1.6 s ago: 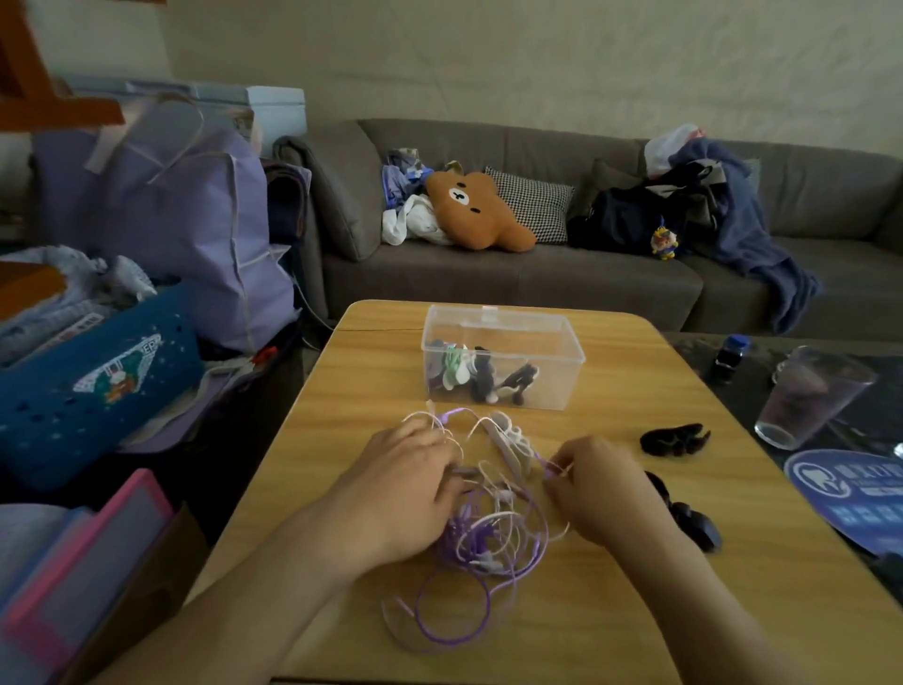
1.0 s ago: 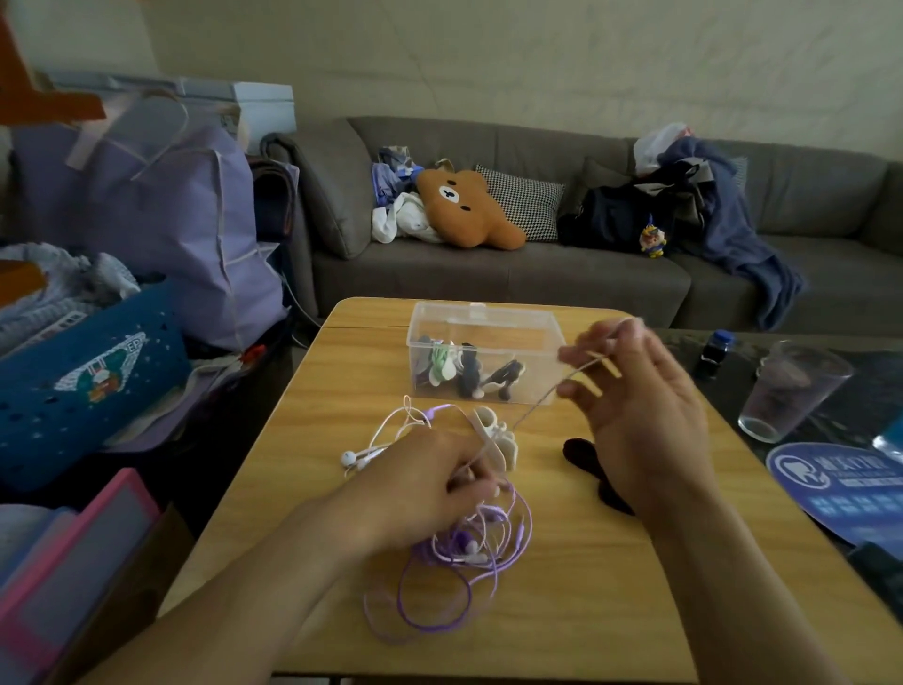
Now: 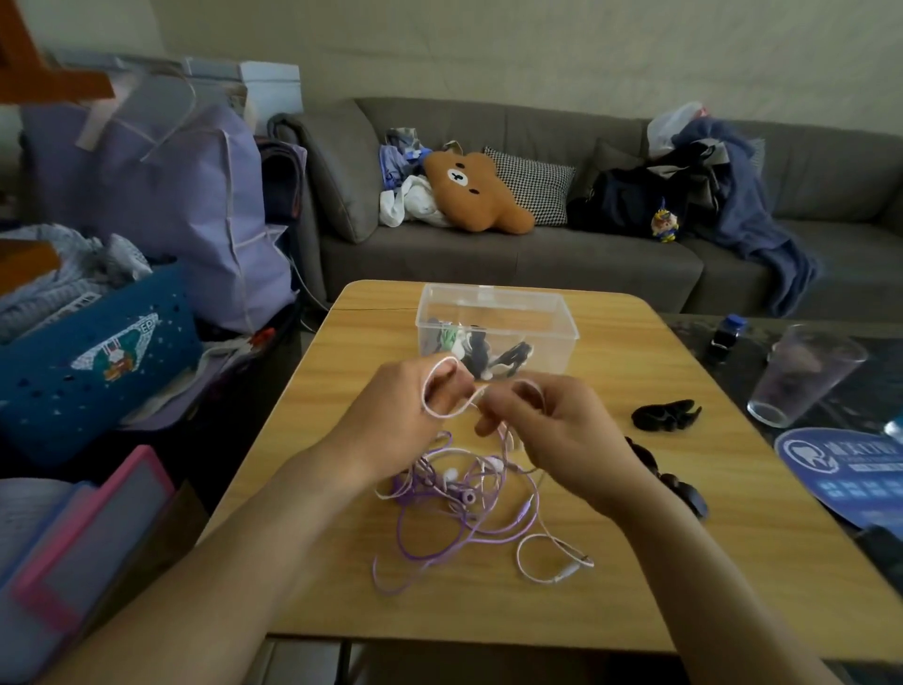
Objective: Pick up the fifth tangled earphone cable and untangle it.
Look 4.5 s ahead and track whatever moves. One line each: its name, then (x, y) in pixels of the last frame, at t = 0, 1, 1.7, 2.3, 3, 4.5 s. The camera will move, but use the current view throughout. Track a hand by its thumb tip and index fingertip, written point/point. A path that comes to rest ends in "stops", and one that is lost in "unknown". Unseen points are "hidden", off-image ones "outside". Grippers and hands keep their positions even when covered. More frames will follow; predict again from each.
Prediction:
white earphone cable: (480, 403) (525, 399) (576, 437) (567, 444) (614, 438) (541, 422)
tangle of purple and white earphones: (449, 497) (450, 485) (441, 477) (435, 482) (447, 500) (409, 381)
left hand: (472, 373)/(470, 396) (471, 414)/(454, 425) (438, 419)/(426, 414) (428, 429)/(429, 413) (477, 498)/(488, 393) (387, 336)/(388, 318)
right hand: (491, 387)/(480, 419) (515, 367)/(513, 396) (567, 356)/(560, 376) (527, 394)/(526, 401) (627, 345)/(610, 350) (501, 382)/(495, 400)

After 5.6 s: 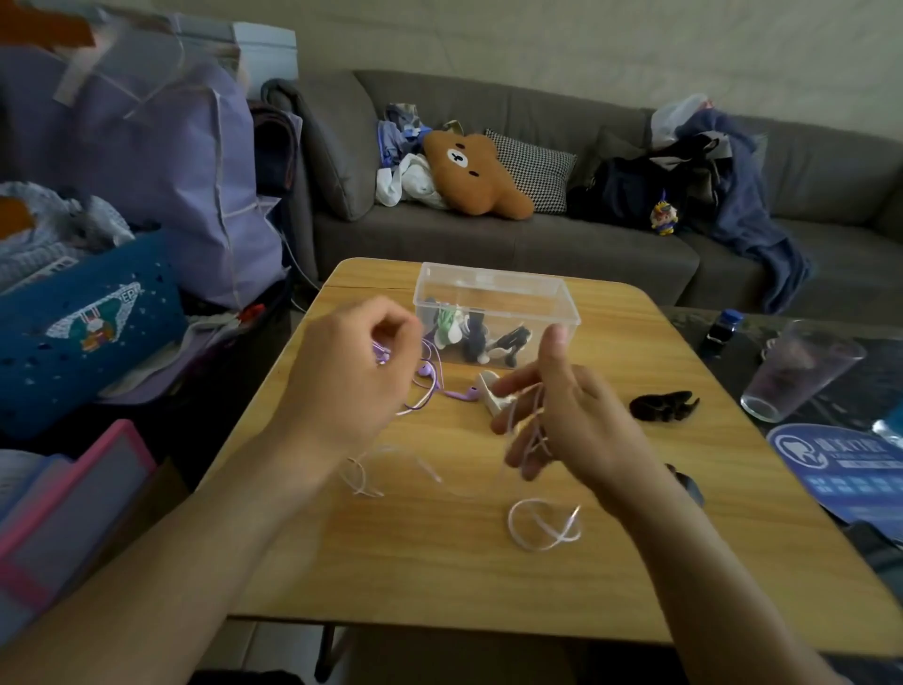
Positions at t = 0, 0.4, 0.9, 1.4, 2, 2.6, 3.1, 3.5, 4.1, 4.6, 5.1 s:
white earphone cable: (525, 445) (461, 442) (438, 443) (457, 460) (527, 435) (470, 396) (432, 412) (448, 420) (452, 435) (450, 435) (470, 451)
left hand: (417, 324)/(421, 338) (480, 385)/(471, 399) (433, 379)/(408, 400) (461, 438)/(413, 489) (526, 451)/(509, 477) (419, 330)/(420, 356) (419, 317)/(428, 321) (449, 351)/(476, 347) (451, 381)/(439, 418) (447, 400)/(459, 427) (470, 418)/(451, 462)
right hand: (549, 328)/(493, 395) (535, 343)/(491, 379) (494, 404)/(525, 374) (467, 464)/(474, 480) (548, 358)/(504, 355) (546, 374)/(521, 409) (446, 420)/(437, 448) (452, 396)/(447, 394) (485, 385)/(509, 431) (470, 383)/(463, 405) (480, 417)/(486, 426)

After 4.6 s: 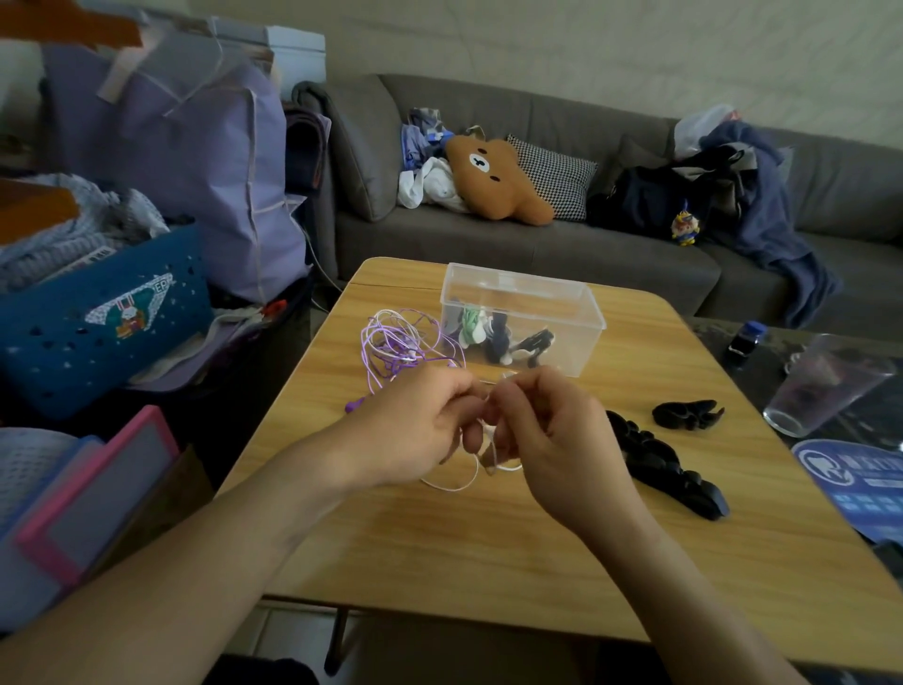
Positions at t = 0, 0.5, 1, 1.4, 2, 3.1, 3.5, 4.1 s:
white earphone cable: (480, 431) (499, 448) (484, 412) (482, 417) (511, 418) (460, 377) (474, 387) (462, 402)
left hand: (476, 397)/(488, 424) (499, 415)/(480, 457) (495, 362)/(516, 361) (504, 393)/(504, 389) (502, 415)/(517, 429) (411, 293)/(469, 326) (485, 369)/(502, 379) (463, 366)/(431, 389)
right hand: (502, 381)/(494, 402) (509, 415)/(514, 424) (464, 423)/(457, 450) (480, 417)/(468, 436) (526, 388)/(535, 394) (479, 398)/(471, 424) (470, 414)/(467, 435) (531, 390)/(530, 385)

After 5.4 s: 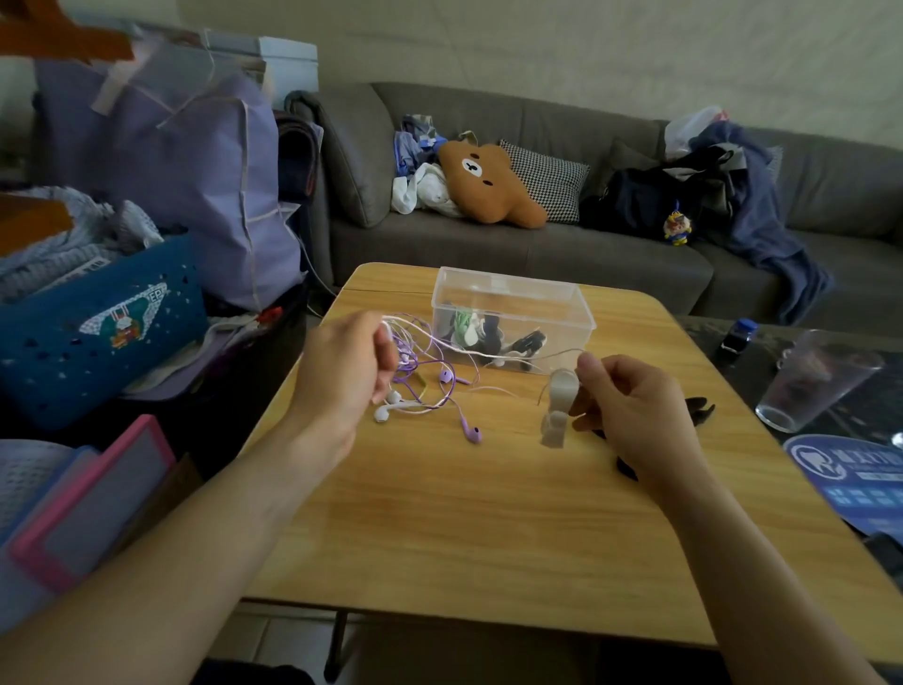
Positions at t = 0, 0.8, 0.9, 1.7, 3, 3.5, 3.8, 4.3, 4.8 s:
white earphone cable: (451, 353) (487, 355) (488, 363) (498, 370) (427, 369) (462, 383) (449, 353) (500, 410) (505, 382)
white cable winder: (559, 407) (517, 415) (514, 417) (523, 416) (558, 422) stops
left hand: (376, 325)/(383, 348) (476, 365)/(478, 400) (484, 373)/(486, 404) (499, 395)/(504, 419) (427, 321)/(394, 361) (462, 340)/(429, 376) (427, 293)/(437, 308) (505, 379)/(496, 414) (460, 359)/(439, 392)
right hand: (584, 355)/(569, 379) (535, 393)/(535, 372) (525, 397)/(528, 376) (530, 391)/(529, 376) (693, 380)/(678, 363) (453, 404)/(457, 385) (492, 376)/(472, 409) (490, 402)/(488, 436) (548, 389)/(543, 399)

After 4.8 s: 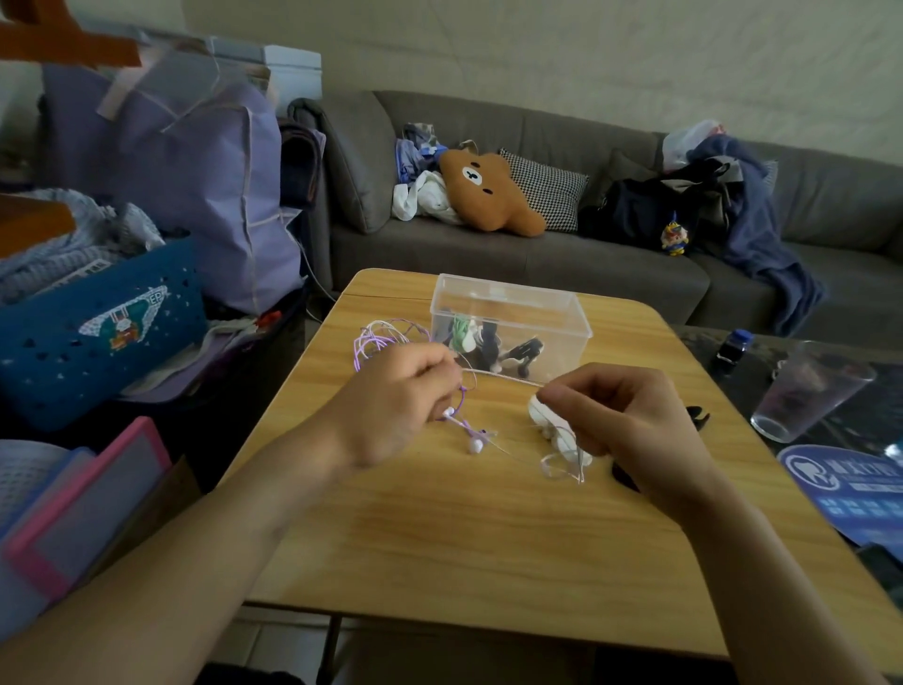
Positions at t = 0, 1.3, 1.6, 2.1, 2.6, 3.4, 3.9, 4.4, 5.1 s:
white earphone cable: (501, 388) (431, 372) (409, 364) (394, 327) (435, 325) (523, 445) (452, 372) (376, 400) (449, 417)
left hand: (457, 365)/(436, 397) (425, 316)/(393, 352) (340, 313)/(359, 316) (414, 334)/(407, 298) (451, 337)/(454, 313) (500, 396)/(485, 421) (442, 328)/(424, 351) (335, 316)/(341, 325) (453, 376)/(418, 405)
right hand: (544, 396)/(538, 406) (530, 386)/(520, 396) (507, 413)/(504, 445) (520, 395)/(500, 428) (481, 555)/(458, 526) (521, 373)/(512, 395) (484, 404)/(476, 433) (418, 558)/(399, 571) (463, 399)/(453, 409)

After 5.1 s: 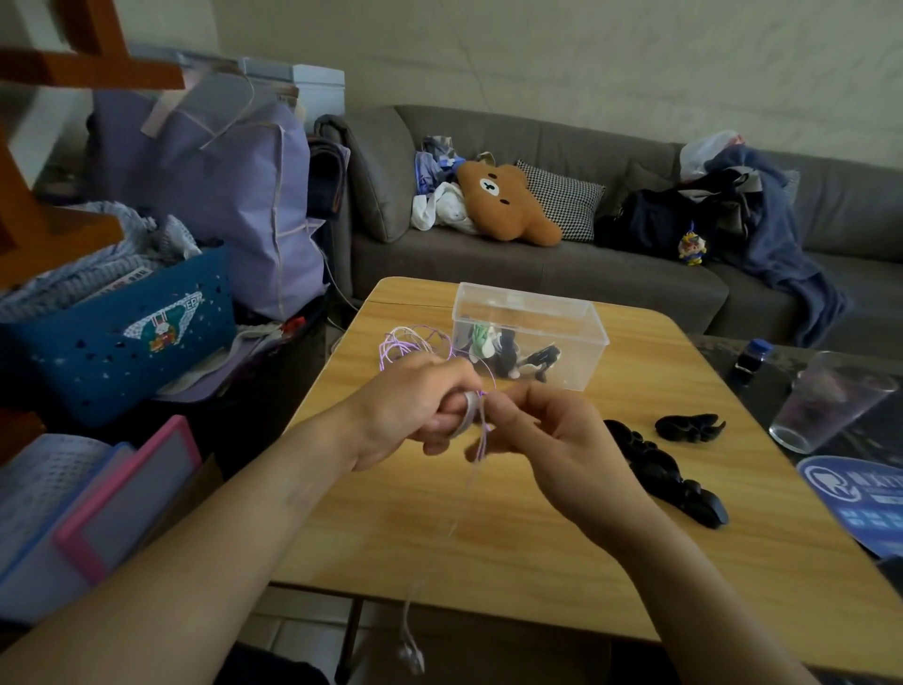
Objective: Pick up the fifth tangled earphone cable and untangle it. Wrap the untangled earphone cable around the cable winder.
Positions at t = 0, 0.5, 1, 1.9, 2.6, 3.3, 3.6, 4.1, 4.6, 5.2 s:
white earphone cable: (474, 417) (466, 395) (460, 340) (460, 328) (504, 407) (468, 389) (483, 386) (534, 418) (673, 381) (645, 388)
white cable winder: (565, 418) (565, 418) (565, 418) (565, 418) (565, 418) (565, 418) (565, 418) (565, 418) (565, 418) (641, 397)
left hand: (478, 379)/(446, 404) (477, 351)/(467, 388) (483, 353)/(481, 349) (464, 316)/(488, 299) (530, 418)/(517, 430) (470, 371)/(470, 412) (486, 369)/(499, 369) (532, 392)/(556, 382) (546, 425)/(595, 383) (580, 410)/(575, 409)
right hand: (487, 399)/(478, 409) (493, 396)/(490, 413) (477, 413)/(475, 464) (487, 405)/(470, 389) (512, 392)/(515, 390) (487, 376)/(479, 383) (513, 368)/(499, 375) (549, 392)/(531, 406) (687, 373)/(654, 400) (656, 380)/(623, 412)

